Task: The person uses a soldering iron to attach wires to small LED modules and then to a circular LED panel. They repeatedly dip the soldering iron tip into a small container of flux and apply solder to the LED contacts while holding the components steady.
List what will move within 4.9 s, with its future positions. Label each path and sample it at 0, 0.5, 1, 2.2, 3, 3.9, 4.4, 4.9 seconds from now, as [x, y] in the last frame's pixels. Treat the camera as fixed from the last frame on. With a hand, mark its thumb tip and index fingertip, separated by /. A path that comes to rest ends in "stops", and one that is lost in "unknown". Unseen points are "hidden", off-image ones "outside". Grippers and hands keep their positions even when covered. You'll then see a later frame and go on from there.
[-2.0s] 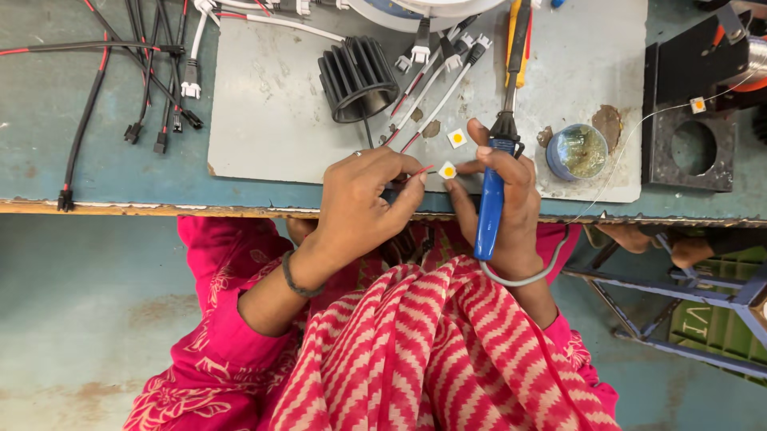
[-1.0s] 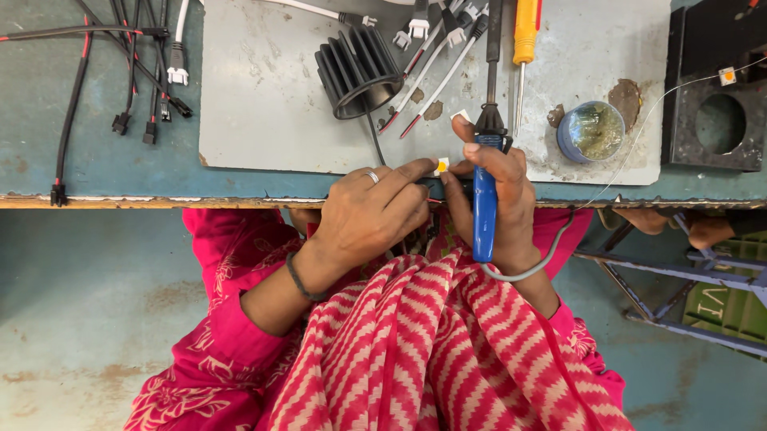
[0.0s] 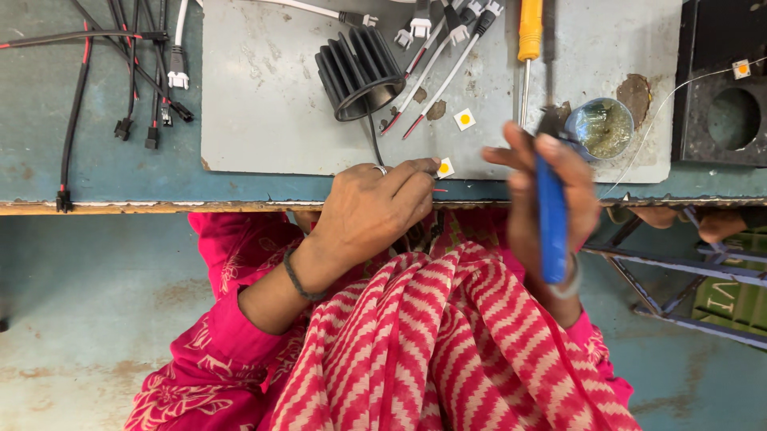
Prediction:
blue soldering iron: [550, 150] [630, 224] [557, 220] [560, 227] [566, 224] [459, 159] [448, 163] [431, 216]
black cable with red lead: [376, 146] [361, 149] [352, 150] [350, 153] [349, 156] [344, 130] [338, 133] hidden
white and yellow LED chip: [445, 168] [428, 172] [418, 173] [412, 178] [410, 179] [400, 181] [393, 187] [381, 183]
left hand: [426, 192]/[417, 183] [410, 199]/[406, 183] [403, 203]/[396, 186] [402, 207]/[394, 188] [398, 207]/[394, 188] [379, 187]/[376, 176] [371, 209]/[379, 196] [386, 192]/[388, 173]
right hand: [511, 173]/[545, 139] [677, 229]/[676, 213] [569, 212]/[573, 203] [572, 220]/[587, 214] [584, 220]/[604, 218] [422, 193]/[442, 177] [403, 195]/[430, 179] [366, 191]/[390, 162]

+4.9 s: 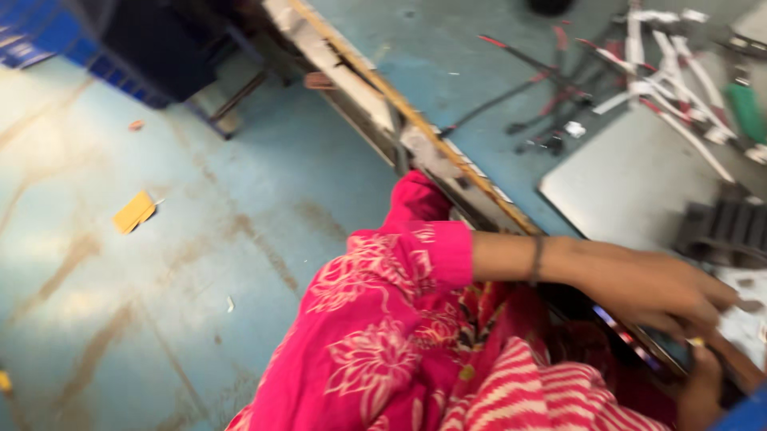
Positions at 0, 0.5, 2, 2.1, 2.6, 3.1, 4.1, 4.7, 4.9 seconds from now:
blue soldering iron: [745, 414] [766, 413] outside outside outside outside outside outside outside
left hand: [685, 349]/[703, 339] [678, 338]/[704, 333] [676, 335]/[684, 329] [675, 334]/[685, 330] [674, 335]/[685, 329] [671, 339]/[685, 329] [664, 341]/[671, 331] stops
right hand: [683, 335]/[741, 341] [700, 359]/outside outside outside outside outside outside outside outside

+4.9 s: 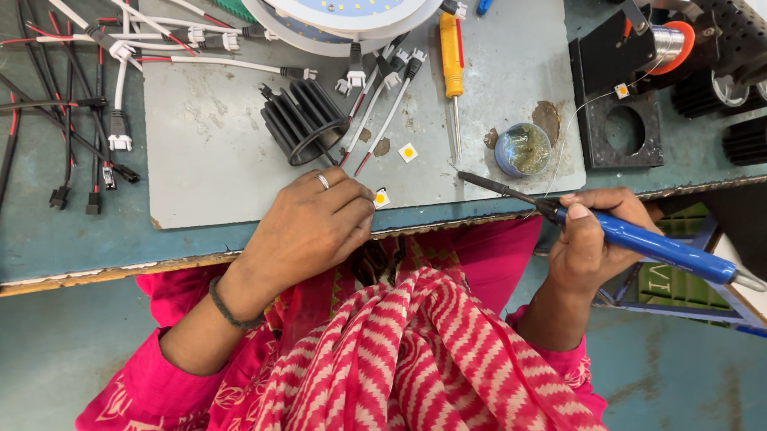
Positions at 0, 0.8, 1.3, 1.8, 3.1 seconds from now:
blue soldering iron: [590, 221] [573, 212] [530, 220] [530, 219] [547, 219]
right hand: [584, 210]/[576, 212] [577, 202]/[563, 206] [526, 206]/[529, 207] [531, 202]/[528, 207] [553, 207]/[554, 209]

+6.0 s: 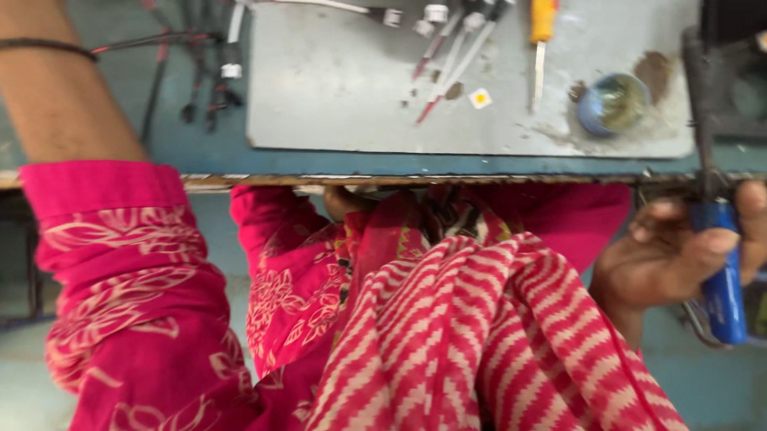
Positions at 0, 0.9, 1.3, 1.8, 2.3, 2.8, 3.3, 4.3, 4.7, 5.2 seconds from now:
blue soldering iron: [713, 210] [677, 91] [591, 104] [565, 98] [560, 98] [568, 93] [612, 92] [587, 96] [702, 72] [527, 62]
black finned heat sink: hidden [225, 97] [327, 96] [328, 84] [328, 84] [328, 84] [328, 84] [328, 84] [325, 57] [333, 22]
black cable with red lead: hidden [307, 83] [435, 134] [443, 132] [442, 125] [446, 123] [432, 115] [443, 116] [418, 73] [380, 79]
small blue flux container: [614, 105] [583, 110] [503, 143] [488, 141] [483, 140] [488, 135] [523, 122] [497, 139] [601, 91] [604, 84]
left hand: outside [331, 55]/[325, 54] [442, 136]/[445, 124] [455, 131]/[446, 130] [455, 122]/[443, 124] [459, 121]/[446, 122] [452, 112]/[441, 109] [460, 116]/[448, 109] [445, 71]/[439, 72] [435, 121]/[429, 116]
right hand: [729, 248]/[715, 205] [551, 130]/[660, 84] [481, 165]/[567, 119] [464, 165]/[536, 121] [463, 167]/[531, 123] [466, 161]/[537, 118] [501, 146]/[592, 100] [475, 167]/[561, 118] [561, 104]/[677, 70] [493, 108]/[513, 69]

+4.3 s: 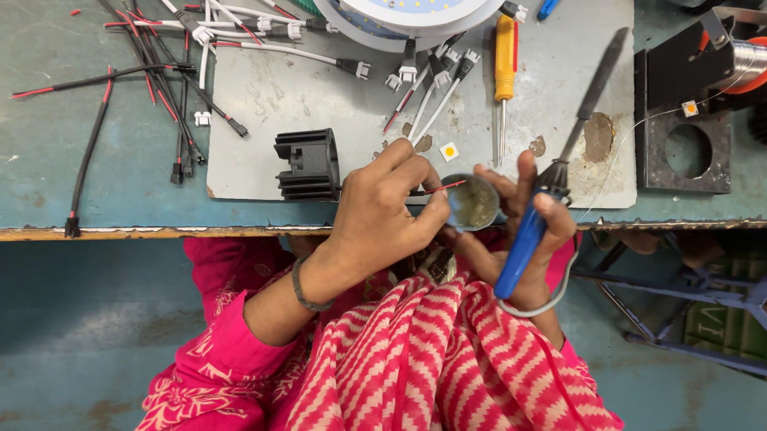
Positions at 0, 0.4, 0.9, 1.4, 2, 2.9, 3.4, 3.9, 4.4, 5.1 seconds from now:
blue soldering iron: [554, 180] [648, 164] [498, 140] [497, 160] [494, 170] [578, 231] [584, 231] [581, 235] [576, 234] [585, 232]
black finned heat sink: [307, 165] [305, 139] [315, 108] [325, 112] stops
black cable with red lead: [422, 193] [397, 148] [358, 153] [365, 156] [382, 167] stops
white and yellow LED chip: [449, 151] [449, 151] [451, 158] [446, 189] [440, 193] stops
small blue flux container: [470, 202] [561, 161] [564, 156] stops
left hand: [439, 194]/[427, 186] [423, 148]/[417, 147] [413, 194]/[407, 190] [413, 201]/[409, 195] [426, 219]/[417, 207] [421, 214]/[423, 195] [424, 211]/[423, 197] [424, 210]/[425, 193] [424, 210]/[422, 194] [424, 208]/[420, 199]
right hand: [451, 231]/[533, 202] [528, 175]/[629, 162] [466, 176]/[487, 149] [456, 189]/[483, 164] [452, 197]/[485, 174] [592, 223]/[607, 215] [599, 226]/[602, 219] [587, 231]/[599, 225] [583, 226]/[586, 224] [593, 228]/[599, 225]

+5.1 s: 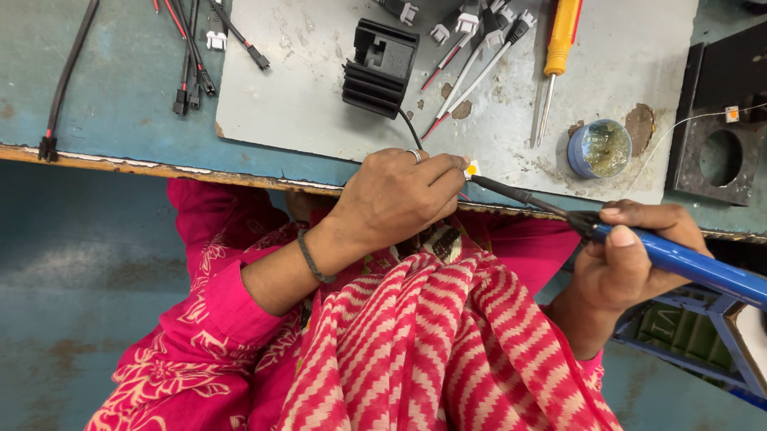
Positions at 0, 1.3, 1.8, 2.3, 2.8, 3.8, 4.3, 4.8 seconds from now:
blue soldering iron: [614, 233] [530, 147] [527, 146] [533, 149] [586, 180] [607, 235] [607, 234] [595, 229]
black cable with red lead: [415, 133] [408, 106] [411, 107] [414, 115] [413, 113] [417, 110] stops
white and yellow LED chip: [471, 170] [456, 173] [459, 173] [460, 172] stops
right hand: [627, 231]/[628, 228] [460, 181]/[508, 164] [466, 175]/[508, 161] [467, 176]/[516, 160] [570, 209]/[605, 175] [611, 226]/[611, 219] [609, 225]/[606, 221] [599, 223]/[598, 218]

